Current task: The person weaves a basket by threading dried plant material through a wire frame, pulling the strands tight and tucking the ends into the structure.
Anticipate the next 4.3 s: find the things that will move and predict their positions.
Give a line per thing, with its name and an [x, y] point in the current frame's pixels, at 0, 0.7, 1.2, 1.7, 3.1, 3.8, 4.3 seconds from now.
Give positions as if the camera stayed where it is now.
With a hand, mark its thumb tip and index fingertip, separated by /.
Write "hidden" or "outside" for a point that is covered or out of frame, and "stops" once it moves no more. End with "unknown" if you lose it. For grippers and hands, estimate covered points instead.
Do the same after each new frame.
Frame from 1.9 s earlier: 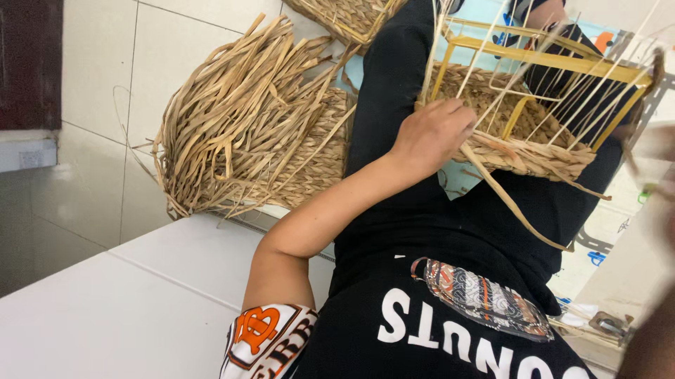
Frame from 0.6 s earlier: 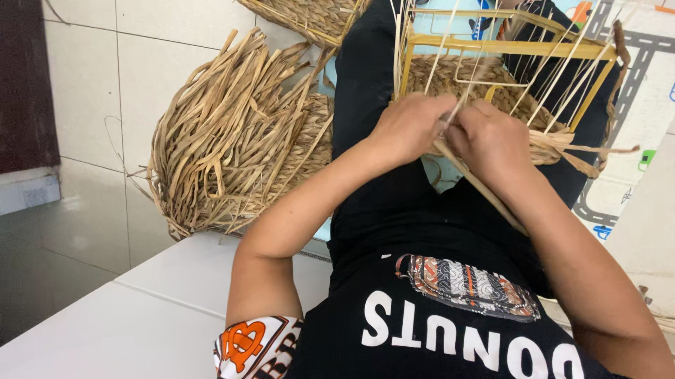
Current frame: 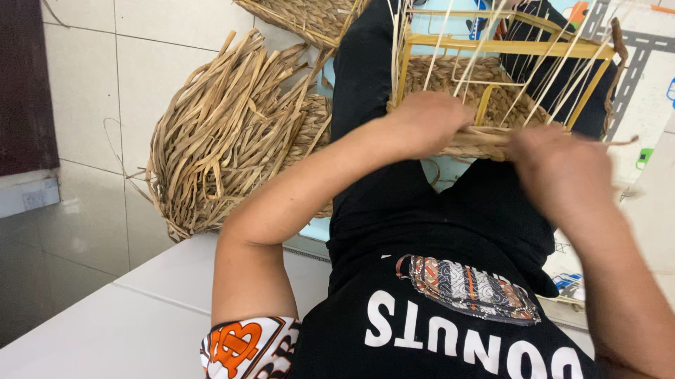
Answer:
dried water hyacinth strand: [504, 139] [521, 96] [544, 134] [547, 144] [541, 155] [582, 139] [529, 134]
dried water hyacinth strand: [585, 145] [504, 171] [501, 168] hidden hidden [591, 93] [587, 80]
wide dried water hyacinth strand: [612, 95] [612, 113] [606, 109] [605, 121] [606, 122] [589, 114] [552, 119]
left hand: [451, 133]/[458, 127] [456, 128]/[453, 119] [462, 123]/[455, 127] [470, 115]/[468, 116] [473, 128]/[469, 129] [472, 130]/[463, 129] [471, 129]/[462, 130]
right hand: [513, 150]/[517, 148] [479, 119]/[471, 124] [501, 139]/[511, 134] [474, 164]/[492, 149] [479, 152]/[482, 164] [577, 155]/[599, 126] [506, 149]/[519, 136]

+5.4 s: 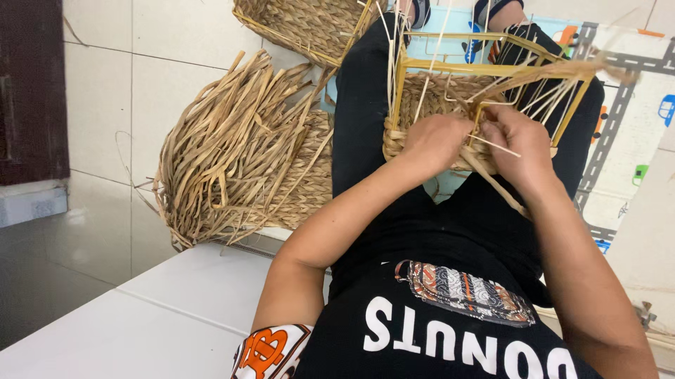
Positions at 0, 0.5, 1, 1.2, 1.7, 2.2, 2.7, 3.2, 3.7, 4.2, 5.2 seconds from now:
dried water hyacinth strand: [496, 185] [485, 184] [497, 198] [501, 200] [509, 202] [504, 200] [503, 200] [507, 201] [509, 205] [531, 155] [536, 143]
dried water hyacinth strand: [543, 76] [510, 92] [539, 139] [562, 191] [548, 186] [490, 110] [484, 107] [554, 125] [584, 160] [563, 165] [526, 202]
wide dried water hyacinth strand: [548, 72] [543, 81] [495, 110] [508, 130] [527, 119] [540, 146] [555, 145] [545, 161] [584, 161] [542, 161] [526, 195]
left hand: [454, 136]/[464, 139] [466, 142]/[466, 138] [463, 143]/[462, 138] [467, 142]/[464, 141] [469, 144]/[484, 124] [466, 142]/[474, 128] [463, 141]/[468, 128] [466, 139]/[462, 128] [484, 133]/[485, 133] [483, 145]/[490, 141] [483, 140]/[483, 138]
right hand: [483, 125]/[483, 110] [493, 145]/[493, 141] [487, 142]/[503, 140] [521, 143]/[527, 145] [543, 140]/[555, 147] [588, 139]/[609, 120] [588, 141]/[642, 114] [626, 164]/[624, 162] outside/[674, 182] [523, 167]/[525, 163] [571, 156]/[575, 137]

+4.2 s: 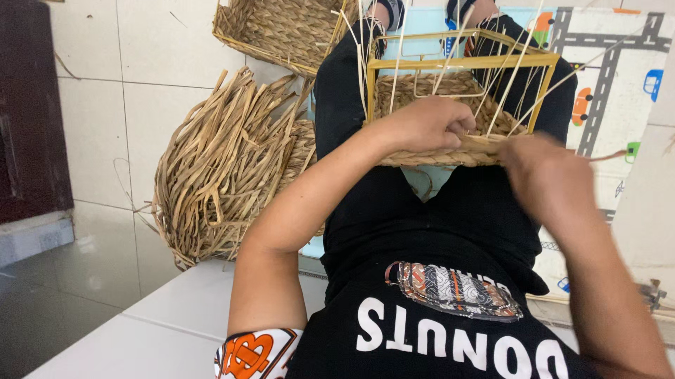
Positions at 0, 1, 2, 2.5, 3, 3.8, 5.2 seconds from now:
dried water hyacinth strand: [506, 144] [511, 132] [545, 106] [510, 169] [507, 182] [516, 135] [533, 127]
dried water hyacinth strand: [538, 151] [507, 190] [507, 143] [555, 106] [531, 127] [508, 141] [516, 152]
wide dried water hyacinth strand: [517, 149] [506, 184] [534, 110] [550, 112] [520, 132] hidden [510, 152]
left hand: [459, 139]/[466, 133] [460, 133]/[460, 131] [485, 134]/[485, 134] [477, 143]/[481, 138] [478, 134]/[482, 132] [495, 138]/[502, 132] [424, 111]/[422, 95]
right hand: [498, 157]/[501, 153] [542, 142]/[543, 122] [513, 146]/[518, 139] [514, 117]/[513, 121] [535, 138]/[541, 117] [519, 149]/[524, 144] [548, 134]/[545, 133]

